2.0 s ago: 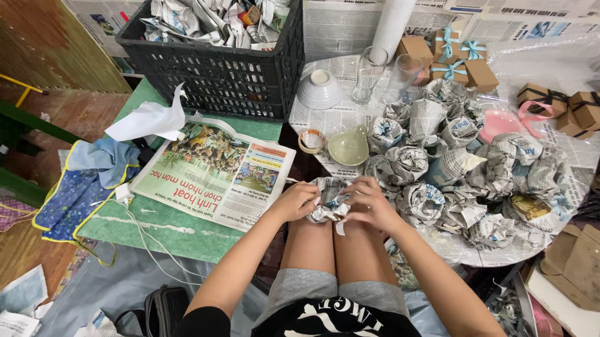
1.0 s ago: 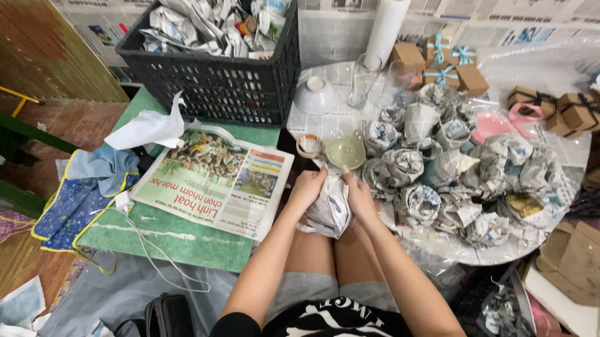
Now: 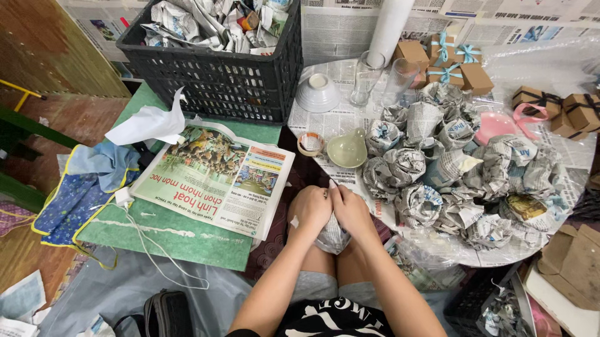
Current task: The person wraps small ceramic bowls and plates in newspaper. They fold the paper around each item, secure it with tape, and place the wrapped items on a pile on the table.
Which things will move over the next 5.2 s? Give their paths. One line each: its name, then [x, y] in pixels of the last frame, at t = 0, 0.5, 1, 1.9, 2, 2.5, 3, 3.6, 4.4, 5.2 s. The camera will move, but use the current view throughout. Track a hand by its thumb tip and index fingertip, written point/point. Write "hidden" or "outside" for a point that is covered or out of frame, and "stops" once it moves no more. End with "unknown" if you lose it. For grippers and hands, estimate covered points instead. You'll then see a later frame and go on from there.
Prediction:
newspaper-wrapped bowl: [331, 227] [334, 220] [339, 223] [352, 207] [356, 204] [373, 195] [388, 193] [418, 198] [473, 125] [477, 82]
left hand: [329, 191]/[326, 199] [342, 183]/[336, 183] [346, 184]/[333, 188] [337, 183]/[334, 191] [338, 182]/[335, 190] [357, 167]/[362, 172] [366, 165]/[372, 177] [397, 167]/[403, 178] [454, 114]/[461, 129] [462, 76]/[463, 61]
right hand: [334, 188]/[335, 194] [350, 189]/[343, 193] [355, 193]/[347, 194] [376, 193]/[364, 192] [381, 190]/[370, 186] [408, 186]/[394, 181] [431, 185]/[414, 178] [463, 201]/[443, 194] [470, 141]/[485, 132] [513, 139]/[515, 148]

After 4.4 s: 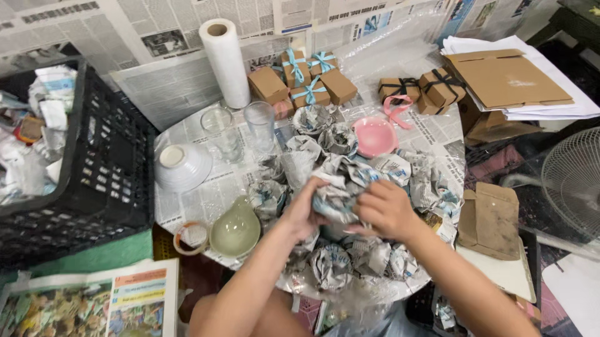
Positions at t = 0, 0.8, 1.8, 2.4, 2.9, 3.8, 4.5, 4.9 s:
newspaper-wrapped bowl: [343, 190] [333, 117] [302, 123] [169, 178] [139, 231] [223, 234] [353, 168] [395, 105]
pink ceramic plate: [374, 137] [378, 139] [401, 80] [286, 253] [231, 252] [235, 257] [229, 232] [229, 232]
left hand: [322, 176]/[338, 184] [316, 124]/[312, 103] [278, 126]/[284, 120] [133, 193]/[153, 176] [107, 244]/[124, 224] [197, 238]/[206, 227] [350, 187]/[319, 150] [362, 146]/[361, 134]
right hand: [344, 226]/[355, 208] [395, 141]/[400, 147] [424, 83]/[424, 83] [317, 244]/[312, 244] [253, 254]/[260, 254] [250, 255]/[255, 251] [373, 157]/[385, 139] [408, 95]/[413, 85]

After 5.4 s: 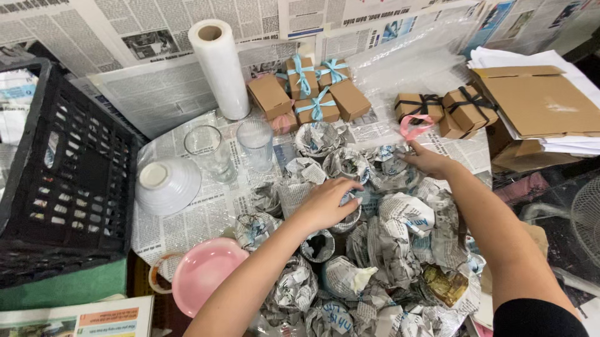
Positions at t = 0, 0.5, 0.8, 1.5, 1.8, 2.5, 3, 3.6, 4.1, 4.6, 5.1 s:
left hand: [359, 203]/[359, 189] [316, 216]/[321, 201] [197, 274]/[202, 249] outside outside outside outside outside outside outside outside
right hand: [398, 158]/[404, 142] [409, 147]/[424, 124] [383, 232]/[399, 198] outside [60, 331]/[49, 302] [71, 281]/[65, 261] [60, 336]/[56, 307] outside outside outside outside

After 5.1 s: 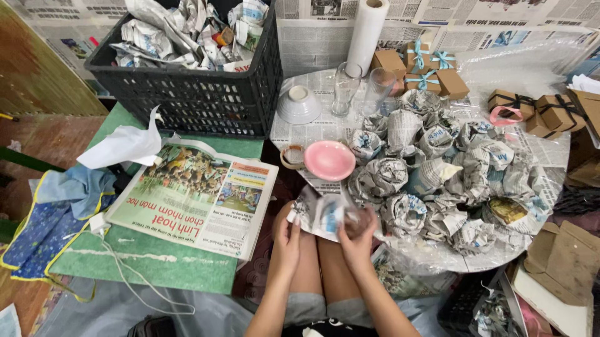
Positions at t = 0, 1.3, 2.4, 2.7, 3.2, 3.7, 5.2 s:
small newspaper sheet with blue print: [323, 213] [317, 229] [341, 243] [346, 253] [339, 242] [306, 226] [290, 229]
left hand: [297, 221]/[295, 210] [284, 222]/[296, 219] [297, 232]/[294, 239] [335, 268]/[334, 234] [293, 224]/[291, 221] [256, 221]/[254, 216] [341, 246]/[316, 215]
right hand: [339, 225]/[364, 205] [344, 243]/[348, 233] [382, 240]/[386, 236] [369, 241]/[383, 246] [377, 241]/[371, 236] [371, 245]/[368, 245] [335, 176]/[327, 185]

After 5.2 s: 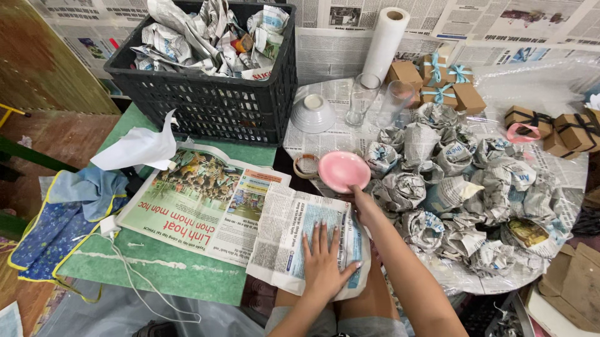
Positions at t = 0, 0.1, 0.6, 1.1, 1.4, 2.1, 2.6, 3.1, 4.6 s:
pink ceramic plate: [344, 171] [343, 172] [351, 153] [342, 175] [342, 150] [366, 152] [368, 162] [340, 164] [328, 185]
small newspaper sheet with blue print: [307, 242] [308, 242] [313, 242] [311, 243] [311, 239] [209, 151] [221, 30] [214, 63] [214, 63]
left hand: [359, 262]/[334, 228] [360, 261]/[333, 227] [359, 253]/[335, 223] [360, 246]/[336, 219] [354, 245]/[338, 221] [221, 165]/[210, 148] [254, 66]/[250, 50] [267, 163]/[257, 150] [249, 237]/[246, 233]
right hand: [351, 186]/[342, 195] [351, 186]/[344, 196] [373, 175]/[368, 182] [365, 193]/[359, 206] [360, 168]/[357, 181] [389, 176]/[384, 189] [389, 190]/[383, 203] [353, 187]/[348, 199] [265, 208]/[264, 202]

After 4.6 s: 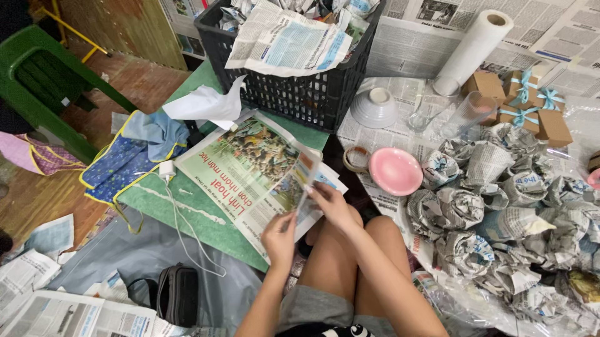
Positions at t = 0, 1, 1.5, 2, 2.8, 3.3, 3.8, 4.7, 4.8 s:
newspaper with green front page: [251, 173] [245, 169] [242, 177] [244, 178] [257, 119] [238, 139] [243, 187] [292, 188] [293, 191]
left hand: [293, 216]/[291, 212] [282, 193]/[283, 195] [300, 212]/[297, 206] [323, 227]/[318, 224] [352, 210]/[333, 179] [287, 222]/[281, 219] [257, 217]/[250, 203] [283, 212]/[292, 201] [286, 198]/[292, 189]
right hand: [313, 192]/[311, 186] [316, 227]/[329, 228] [321, 216]/[315, 202] [322, 201]/[322, 187] [332, 157]/[322, 136] [291, 150]/[283, 129] [305, 192]/[296, 184] [328, 225]/[333, 208] [326, 228]/[327, 215]

